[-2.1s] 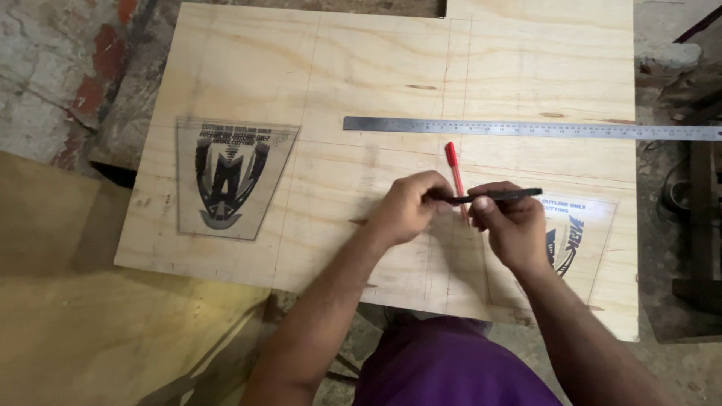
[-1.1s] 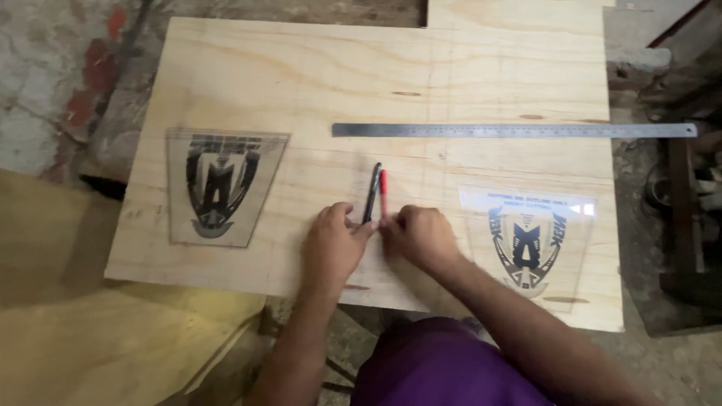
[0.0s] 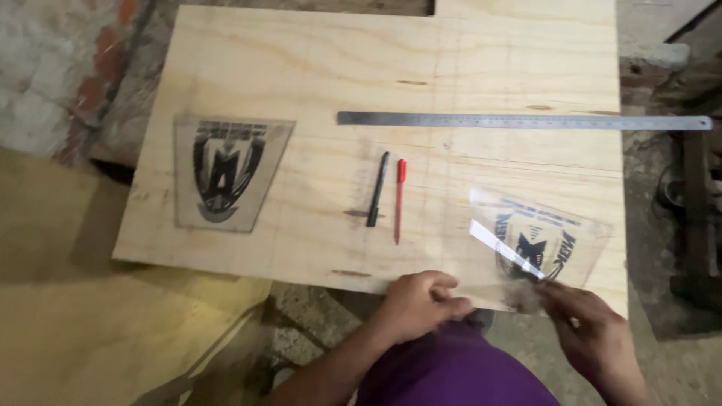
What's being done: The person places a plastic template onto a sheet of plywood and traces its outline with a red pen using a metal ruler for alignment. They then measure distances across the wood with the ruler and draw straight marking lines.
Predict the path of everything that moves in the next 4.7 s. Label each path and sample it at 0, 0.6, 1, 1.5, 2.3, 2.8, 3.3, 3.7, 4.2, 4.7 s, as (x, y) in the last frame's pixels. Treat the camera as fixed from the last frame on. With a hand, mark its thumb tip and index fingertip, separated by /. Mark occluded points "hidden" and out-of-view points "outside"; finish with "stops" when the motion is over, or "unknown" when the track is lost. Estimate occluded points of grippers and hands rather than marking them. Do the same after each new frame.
clear trapezoid template with black logo: (536, 246) (347, 174) (238, 158) (224, 153) (247, 150) (229, 146) (226, 144) (229, 155) stops
left hand: (470, 307)/(456, 278) (306, 198)/(301, 185) (226, 196)/(210, 192) (212, 194)/(182, 198) (302, 201)/(273, 178) (276, 192)/(244, 175) (275, 187)/(238, 170) (271, 205)/(232, 190) (383, 314)/(359, 305) (457, 320)/(437, 312)
right hand: (543, 305)/(540, 285) (486, 276)/(490, 250) (486, 246)/(488, 236) (483, 242)/(490, 237) (485, 240)/(491, 236) (487, 238)/(492, 234) (484, 236)/(490, 232) (483, 246)/(484, 237) (529, 255)/(525, 246) (563, 246)/(560, 237)

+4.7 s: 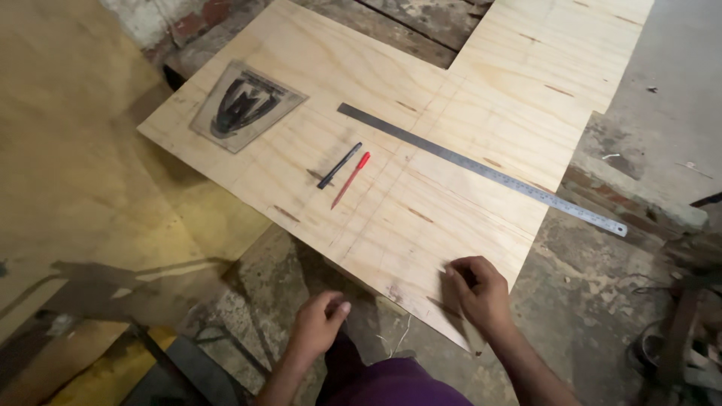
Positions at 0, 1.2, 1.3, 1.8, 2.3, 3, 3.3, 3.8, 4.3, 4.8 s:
long steel ruler: (476, 167) (478, 171) (489, 178) (543, 202) (565, 146) (576, 144) (576, 146) (578, 145) (584, 165) (573, 169)
left hand: (346, 304)/(337, 295) (417, 270)/(415, 260) (439, 264)/(435, 255) (442, 230)/(433, 228) (490, 95)/(473, 78) (499, 65)/(474, 50) (498, 66)/(473, 51) (499, 67)/(474, 52) (460, 76)/(444, 60) (466, 91)/(446, 76)
right hand: (449, 270)/(453, 265) (568, 217)/(578, 206) (589, 233)/(598, 228) (616, 244)/(619, 238) (624, 164)/(630, 155) (620, 137)/(626, 126) (619, 138)/(624, 129) (616, 137)/(623, 128) (620, 161)/(627, 150) (610, 166)/(615, 155)

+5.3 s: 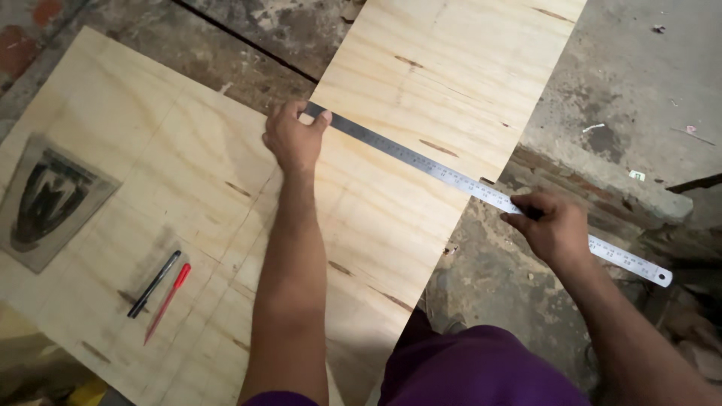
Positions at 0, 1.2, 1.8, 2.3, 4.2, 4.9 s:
long steel ruler: (479, 191) (479, 240) (491, 243) (489, 240) hidden hidden
left hand: (328, 115)/(305, 107) (347, 190)/(320, 156) (353, 184)/(331, 155) (353, 185)/(331, 156) outside outside
right hand: (506, 217)/(514, 199) (520, 270)/(531, 251) (519, 263)/(528, 246) (520, 261)/(527, 245) (389, 367)/(377, 356) outside

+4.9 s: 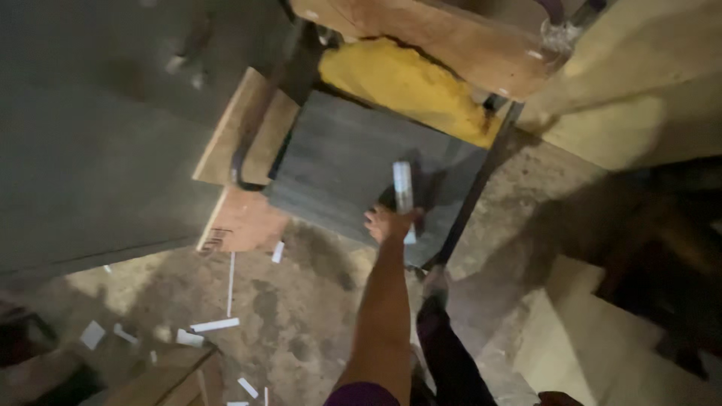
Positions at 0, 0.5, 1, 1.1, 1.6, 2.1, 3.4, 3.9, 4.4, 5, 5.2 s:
roll of clear plastic sheets: (404, 201) (397, 191) (545, 281) (599, 324) outside outside outside outside outside outside outside
small clear sheet printed CUTTING DIE WORK: hidden hidden (567, 325) (635, 363) outside outside outside stops
left hand: (422, 211)/(373, 201) (408, 203)/(385, 197) (525, 309)/(526, 272) (570, 357)/(576, 314) (716, 387)/(712, 335) outside outside outside outside outside outside
right hand: (529, 396)/(534, 386) (522, 383)/(530, 375) (609, 401)/(601, 359) outside/(644, 372) outside outside outside outside outside outside outside

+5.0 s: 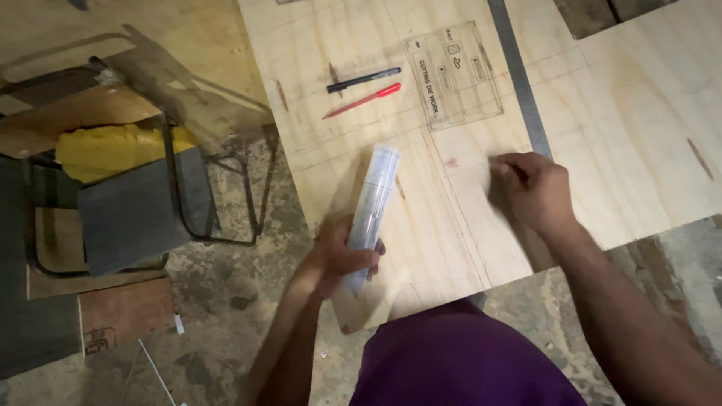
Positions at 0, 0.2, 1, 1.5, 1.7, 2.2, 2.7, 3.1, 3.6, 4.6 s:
roll of clear plastic sheets: (370, 217) (374, 215) (387, 206) (488, 216) (503, 209) (503, 177) (473, 163) (498, 177) (509, 208) (493, 253)
long clear sheet with rectangular outlines: hidden hidden hidden (526, 233) (562, 234) (656, 251) (707, 216) (709, 229) (713, 206) outside
left hand: (377, 256)/(380, 234) (376, 253)/(382, 227) (391, 247)/(397, 215) (481, 247)/(494, 232) (508, 237)/(490, 212) (511, 209)/(485, 180) (481, 195)/(448, 165) (469, 195)/(442, 168) (461, 228)/(457, 221) (474, 278)/(468, 259)
right hand: (500, 167)/(503, 160) (504, 178)/(503, 165) (425, 203)/(433, 190) (507, 219)/(495, 218) (538, 226)/(530, 231) (669, 244)/(654, 245) outside outside (712, 206)/outside (553, 266)/(569, 232)

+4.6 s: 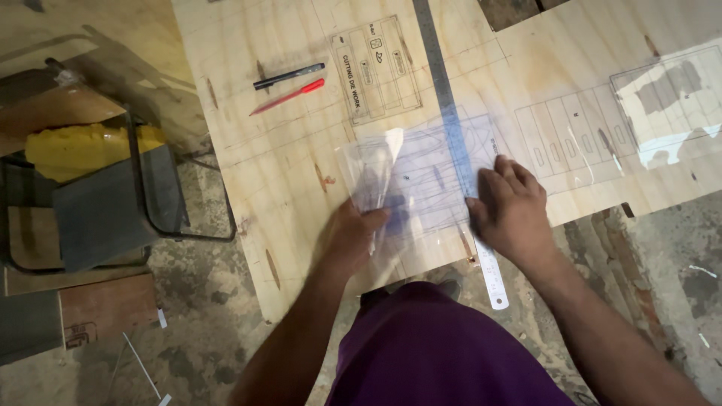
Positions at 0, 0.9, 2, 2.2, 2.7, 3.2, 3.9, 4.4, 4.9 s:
roll of clear plastic sheets: (412, 189) (379, 175) (391, 191) (369, 186) (347, 177) (387, 180) (420, 166) (425, 161) (386, 161)
clear sheet with curved outline drawings: hidden hidden (508, 165) (520, 159) (519, 145) (519, 138) stops
clear sheet with thin line drawings: hidden hidden hidden hidden hidden (430, 173) (448, 162) (453, 159) (471, 145)
left hand: (386, 209)/(388, 197) (308, 217)/(301, 184) (342, 221)/(348, 198) (319, 221)/(325, 198) (318, 213)/(318, 194) (356, 210)/(358, 193) (357, 205)/(361, 188) (338, 186)/(365, 190) (344, 203)/(348, 191)
right hand: (470, 203)/(485, 169) (547, 151)/(557, 141) (540, 168)/(540, 165) (559, 162)/(560, 162) (577, 152)/(595, 144) (474, 177)/(470, 165) (511, 170)/(509, 165) (515, 172)/(514, 167) (518, 162)/(523, 152)

